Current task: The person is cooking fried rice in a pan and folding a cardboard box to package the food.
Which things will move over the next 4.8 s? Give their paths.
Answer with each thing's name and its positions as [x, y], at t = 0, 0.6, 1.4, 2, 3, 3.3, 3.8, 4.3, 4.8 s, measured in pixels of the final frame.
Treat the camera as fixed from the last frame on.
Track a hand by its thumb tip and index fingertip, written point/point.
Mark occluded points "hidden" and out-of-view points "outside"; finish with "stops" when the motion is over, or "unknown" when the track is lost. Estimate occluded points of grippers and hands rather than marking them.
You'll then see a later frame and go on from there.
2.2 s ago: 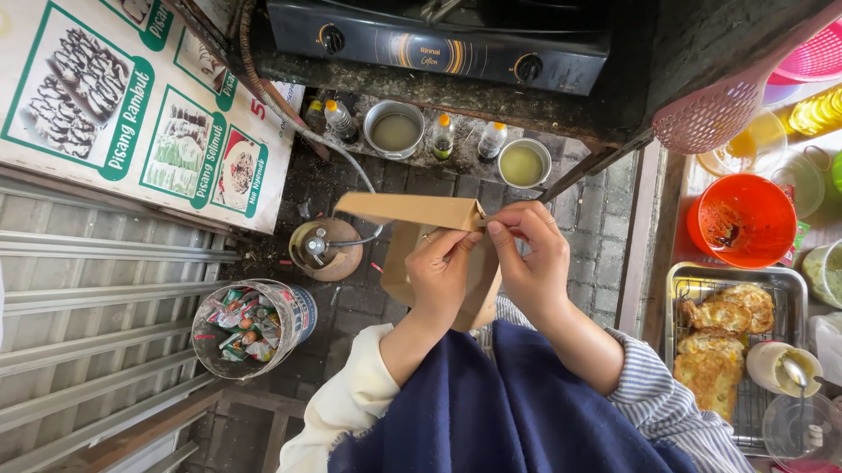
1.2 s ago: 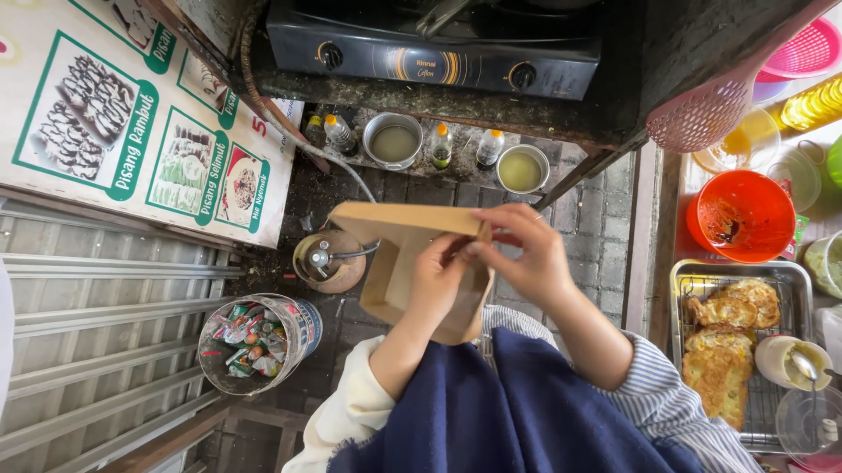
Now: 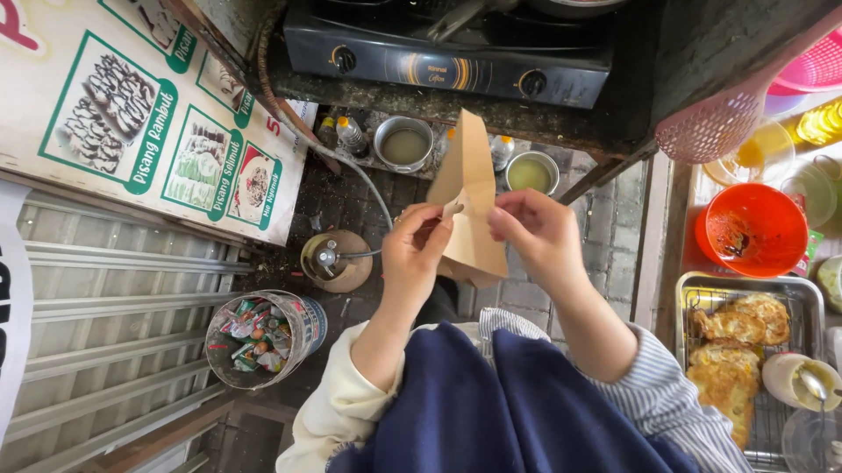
brown cardboard food box: [471, 204] [507, 232] [521, 234] [518, 248] [487, 281] [508, 283] [524, 268] [543, 363] outside
left hand: [452, 221]/[450, 213] [485, 246]/[478, 231] [507, 261]/[497, 253] [517, 276]/[511, 277] [451, 278]/[467, 251] [495, 252]/[480, 217] [531, 204]/[541, 217] [604, 315]/[596, 360] outside
right hand: [489, 213]/[492, 211] [478, 239]/[493, 232] [504, 253]/[508, 264] [516, 275]/[510, 256] [535, 279]/[564, 215] [580, 245]/[665, 207] [533, 277]/[529, 264] [527, 409]/outside outside

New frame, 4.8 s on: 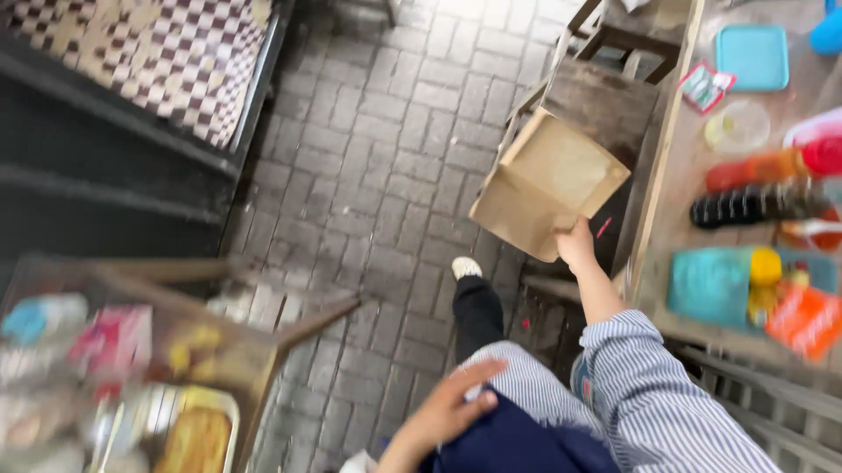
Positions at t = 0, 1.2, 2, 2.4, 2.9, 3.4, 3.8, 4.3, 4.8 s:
brown cardboard food box: [549, 184] [597, 113] stops
red-edged seasoning sachet: [707, 87] [701, 83] [368, 128] outside outside outside outside outside outside
left hand: [494, 399]/[503, 367] [546, 199]/[556, 199] [386, 172]/[382, 160] outside outside outside outside outside outside
right hand: [553, 228]/[567, 212] [706, 108]/[720, 108] [400, 121]/[406, 119] outside outside outside outside outside outside

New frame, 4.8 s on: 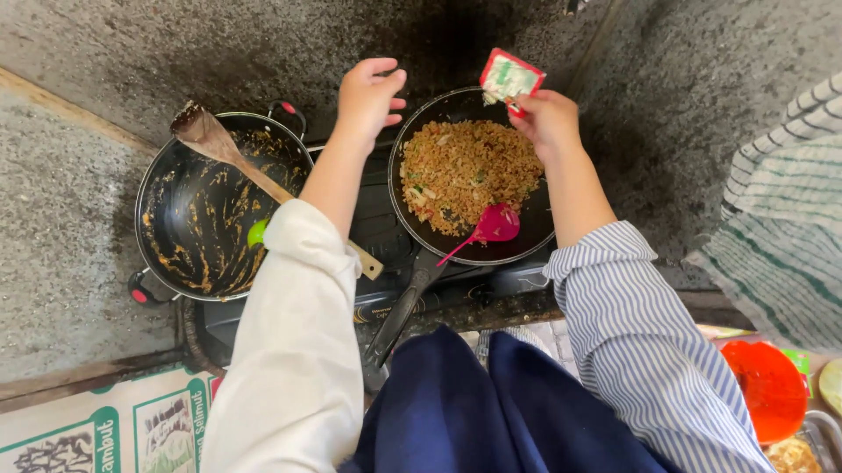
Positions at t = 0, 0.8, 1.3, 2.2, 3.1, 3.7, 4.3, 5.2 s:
red-edged seasoning sachet: [510, 80] [510, 84] [565, 216] outside outside outside stops
left hand: [399, 74]/[395, 63] [391, 109]/[398, 98] [519, 222]/[583, 190] outside outside outside outside outside
right hand: [518, 99]/[530, 94] [512, 106]/[516, 102] [581, 244]/[574, 214] outside outside outside [636, 468]/[622, 454] outside

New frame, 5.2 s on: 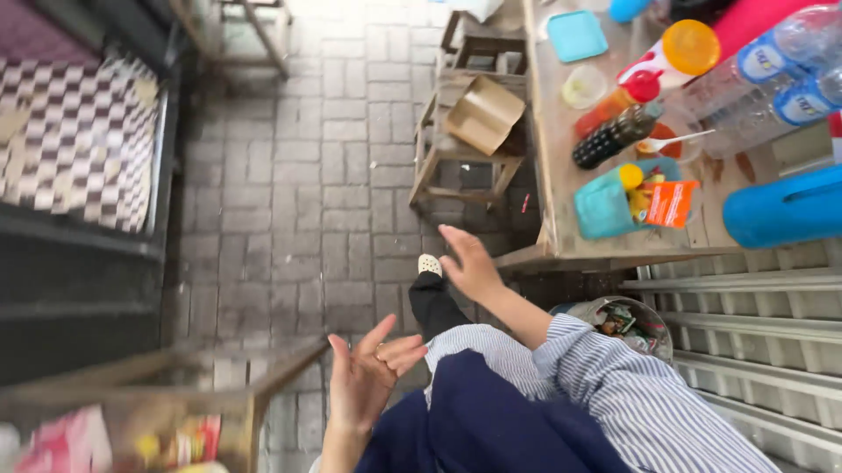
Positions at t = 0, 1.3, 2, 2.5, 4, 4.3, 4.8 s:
left hand: [332, 338]/[394, 319] outside outside outside outside outside outside
right hand: [444, 258]/[441, 229] outside outside outside outside outside outside

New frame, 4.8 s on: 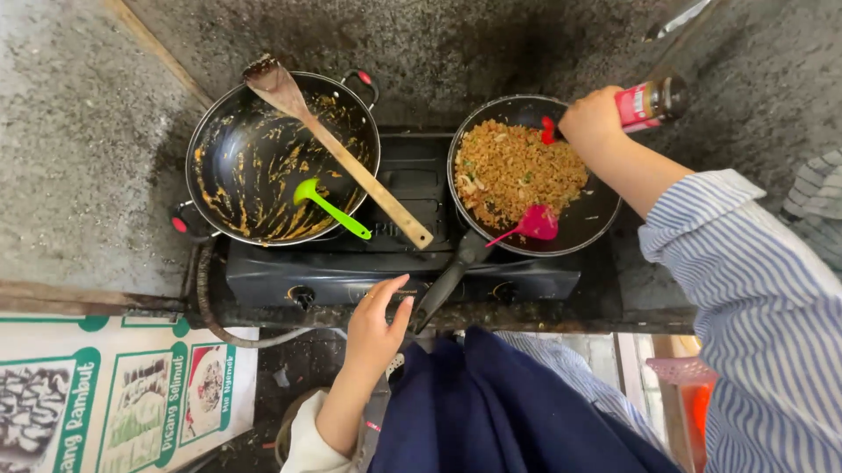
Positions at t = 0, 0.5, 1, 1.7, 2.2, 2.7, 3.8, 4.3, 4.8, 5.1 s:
dark sauce bottle with red cap: [618, 110] [617, 145] [628, 132] [595, 154] [642, 335] outside hidden hidden hidden hidden
pink plastic spatula: [529, 226] [529, 226] [529, 226] [529, 226] [529, 226] [529, 226] [529, 226] [529, 226] [529, 226] [507, 221]
black stove knob: [507, 292] [507, 292] [507, 292] [507, 292] [507, 292] [507, 292] [489, 279] [498, 284] stops
left hand: [409, 299]/[408, 276] [382, 302]/[385, 283] [370, 306]/[376, 289] [383, 311]/[390, 294] [442, 339]/[455, 327] [547, 345]/[552, 333] [485, 289]/[486, 281] [487, 277]/[486, 287] [492, 282]/[501, 294] [425, 316]/[430, 319]
right hand: [582, 121]/[586, 127] [591, 140]/[593, 141] [599, 134]/[606, 124] [577, 142]/[605, 132] [648, 304]/[743, 305] outside [814, 298]/outside outside [666, 308]/[666, 297] [497, 200]/[504, 220]

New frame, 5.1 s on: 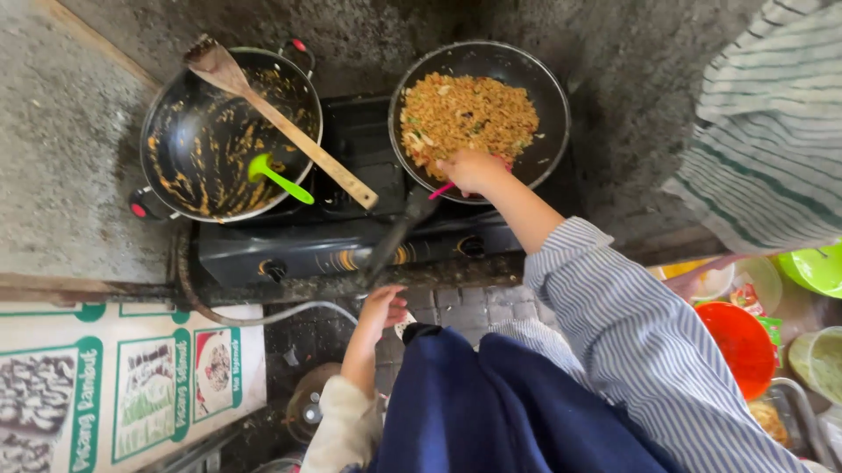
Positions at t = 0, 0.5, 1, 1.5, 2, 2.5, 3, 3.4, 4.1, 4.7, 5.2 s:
pink plastic spatula: [454, 183] [522, 135] [488, 105] [478, 110] [437, 145] [469, 161] [482, 146] [456, 113] [462, 76] [439, 153] [444, 147]
left hand: [396, 286]/[403, 289] [375, 245]/[377, 234] [397, 248]/[391, 231] stops
right hand: [437, 162]/[451, 182] [540, 147]/[548, 142] [506, 118]/[513, 120] [491, 126]/[499, 128] [453, 153]/[458, 172] [481, 165]/[493, 170] [494, 141]/[514, 151] [468, 124]/[463, 142] [475, 104]/[481, 109] [451, 157]/[467, 176] [456, 149]/[474, 155]

